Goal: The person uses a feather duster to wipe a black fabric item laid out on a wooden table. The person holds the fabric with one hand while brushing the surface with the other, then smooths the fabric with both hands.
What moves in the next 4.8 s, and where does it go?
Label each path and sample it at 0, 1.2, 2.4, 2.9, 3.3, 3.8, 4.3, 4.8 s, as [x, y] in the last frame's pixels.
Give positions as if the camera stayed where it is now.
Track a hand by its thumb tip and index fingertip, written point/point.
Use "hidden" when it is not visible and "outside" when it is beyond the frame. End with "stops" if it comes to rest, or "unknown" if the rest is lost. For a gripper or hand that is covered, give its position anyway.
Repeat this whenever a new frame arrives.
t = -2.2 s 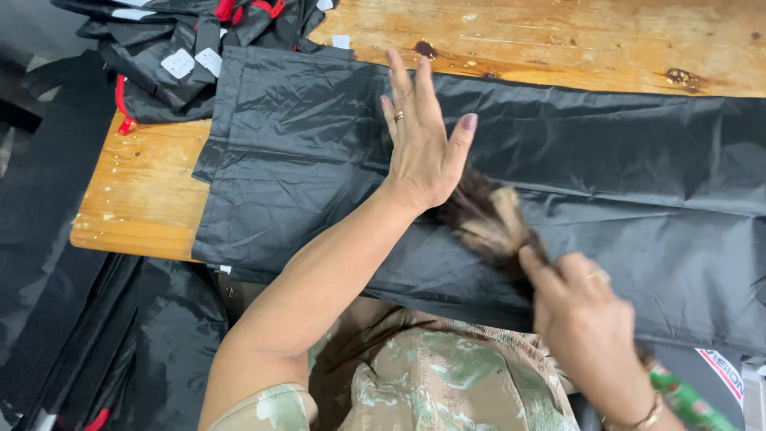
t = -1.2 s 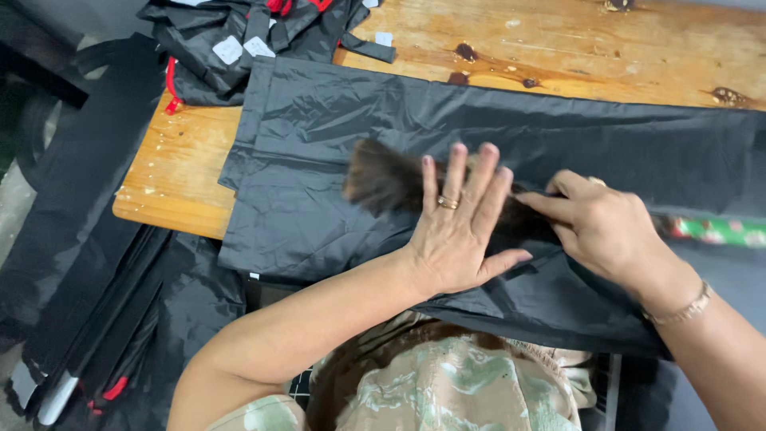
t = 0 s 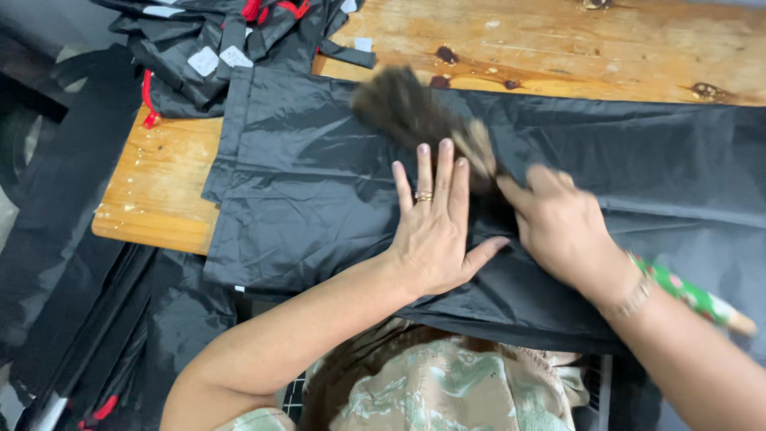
feather duster with green floral handle: [493, 182] [599, 228] [499, 246] [700, 202] [568, 214] [544, 206] [705, 164] [581, 159]
left hand: [508, 242]/[463, 160] [480, 190]/[434, 139] [469, 178]/[419, 114] [494, 208]/[455, 141] [497, 213]/[446, 140] [496, 221]/[443, 140] [504, 232]/[449, 134] [494, 216]/[432, 125]
right hand: [525, 205]/[501, 183] [631, 258]/[616, 236] [543, 286]/[525, 250] [700, 240]/[697, 219] [596, 249]/[579, 220] [574, 241]/[561, 219] [709, 199]/[703, 190] [604, 193]/[596, 186]

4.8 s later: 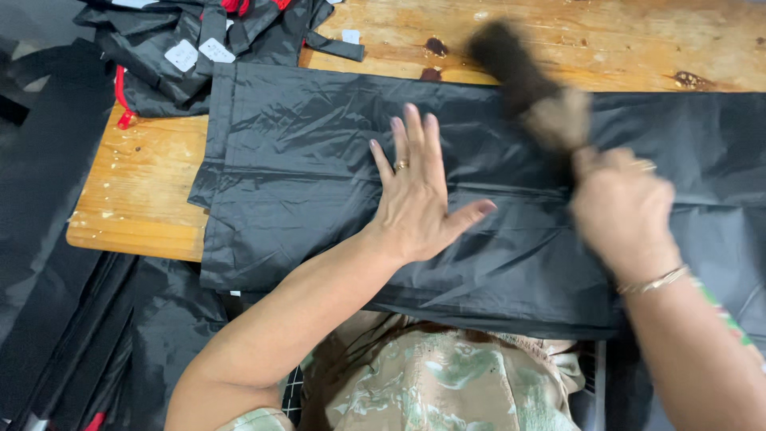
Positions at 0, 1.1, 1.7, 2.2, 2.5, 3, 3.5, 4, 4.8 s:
feather duster with green floral handle: [572, 150] [482, 241] [547, 184] [658, 87] [580, 43] [519, 62] [544, 61] stops
long folded black fabric: [509, 204] [509, 204] [509, 204] [509, 204] [509, 204] [509, 204] [505, 216] [513, 182] [516, 192]
left hand: [492, 209]/[428, 119] [494, 206]/[444, 112] [506, 237]/[467, 140] [506, 238]/[475, 141] [505, 240]/[477, 148] [503, 253]/[475, 158] [495, 253]/[479, 179] [502, 246]/[492, 185] [468, 222]/[462, 171]
right hand: [596, 183]/[587, 176] [509, 271]/[494, 238] [572, 220]/[566, 194] [670, 118]/[672, 108] [607, 63]/[604, 54] [538, 84]/[535, 58] [519, 118]/[535, 98] [558, 79]/[595, 43] [573, 251]/[617, 198]

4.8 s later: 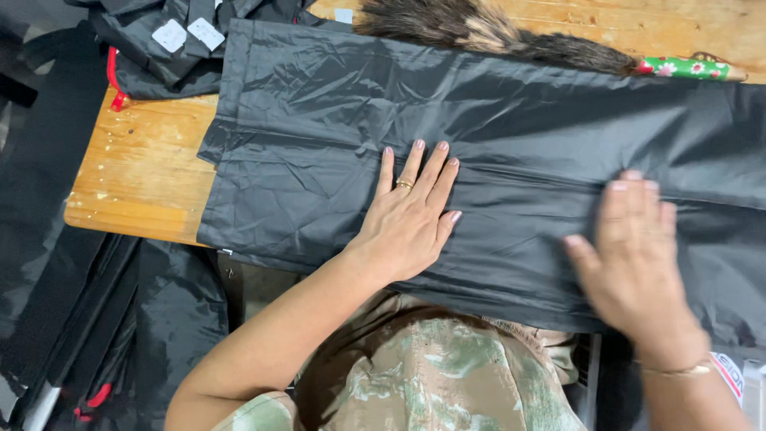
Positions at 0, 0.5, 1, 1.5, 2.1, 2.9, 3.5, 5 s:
long folded black fabric: [509, 182] [510, 180] [503, 181] [504, 175] [507, 179] [511, 191] [507, 190] [578, 231]
left hand: [458, 213]/[454, 160] [473, 222]/[477, 168] [426, 203]/[396, 151] [452, 213]/[441, 162] [497, 150]/[502, 98] [484, 122]/[483, 68] [493, 126]/[481, 81] [481, 139]/[476, 93]
right hand: [568, 245]/[615, 190] [456, 262]/[484, 195] [620, 223]/[689, 192] [537, 208]/[556, 162] [491, 175]/[512, 122] [483, 119]/[488, 77] [575, 128]/[621, 88] [571, 183]/[598, 130]

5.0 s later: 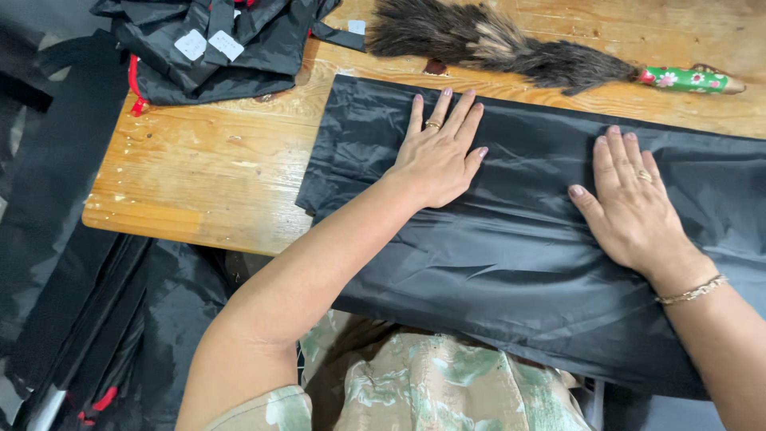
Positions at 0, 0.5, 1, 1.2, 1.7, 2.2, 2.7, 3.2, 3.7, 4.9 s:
long folded black fabric: [580, 237] [580, 232] [582, 229] [582, 229] [581, 228] [598, 228] [598, 233] [600, 234] [598, 232] [594, 229]
left hand: [486, 148]/[481, 104] [480, 139]/[476, 103] [480, 143]/[471, 103] [542, 157]/[522, 111] [479, 132]/[462, 94] [494, 136]/[479, 94] [522, 156]/[493, 101] [473, 122]/[427, 80] [480, 132]/[449, 91] [501, 154]/[490, 107]
right hand: [573, 191]/[598, 140] [493, 165]/[511, 120] [496, 178]/[530, 127] [505, 190]/[530, 126] [504, 182]/[534, 125] [499, 170]/[513, 121] [500, 176]/[512, 120] [493, 174]/[513, 122] [492, 171]/[514, 117] [495, 185]/[511, 137]

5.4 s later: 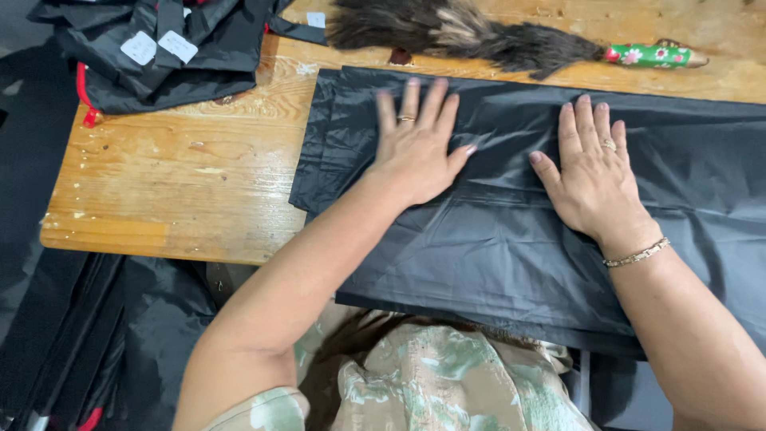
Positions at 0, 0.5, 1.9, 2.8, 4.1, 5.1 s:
long folded black fabric: [572, 213] [574, 210] [562, 208] [490, 204] [496, 197] [493, 195]
left hand: [469, 139]/[448, 91] [543, 193]/[511, 139] [480, 218]/[469, 167] [479, 235]/[462, 182] [475, 126]/[452, 82] [452, 121]/[444, 83]
right hand: [535, 155]/[568, 106] [533, 155]/[567, 104] [480, 241]/[496, 176] [494, 260]/[503, 201] [541, 154]/[542, 112] [596, 124]/[640, 85]

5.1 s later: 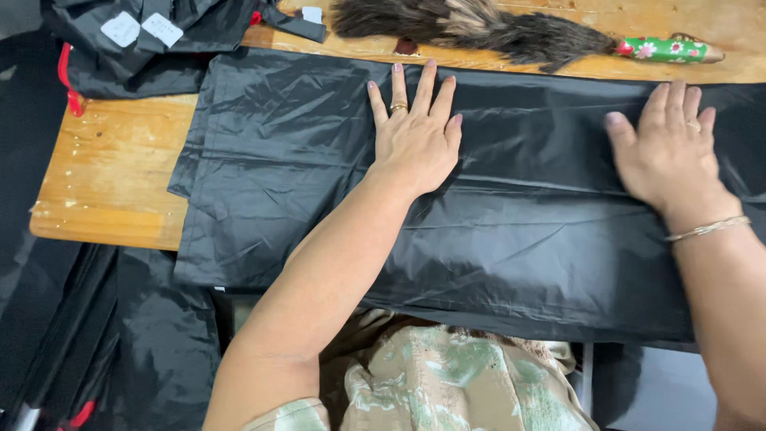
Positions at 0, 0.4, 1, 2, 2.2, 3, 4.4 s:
long folded black fabric: [497, 194] [491, 198] [495, 194] [495, 193] [499, 186] [475, 164] [494, 165]
left hand: [457, 117]/[449, 78] [457, 122]/[448, 80] [458, 122]/[448, 79] [479, 146]/[472, 94] [487, 196]/[475, 144] [499, 239]/[485, 200] [447, 195]/[454, 143]
right hand: [604, 123]/[651, 84] [469, 192]/[481, 131] [449, 232]/[461, 161] [505, 243]/[517, 178] [505, 242]/[524, 181] [481, 287]/[489, 241] [476, 242]/[480, 186]

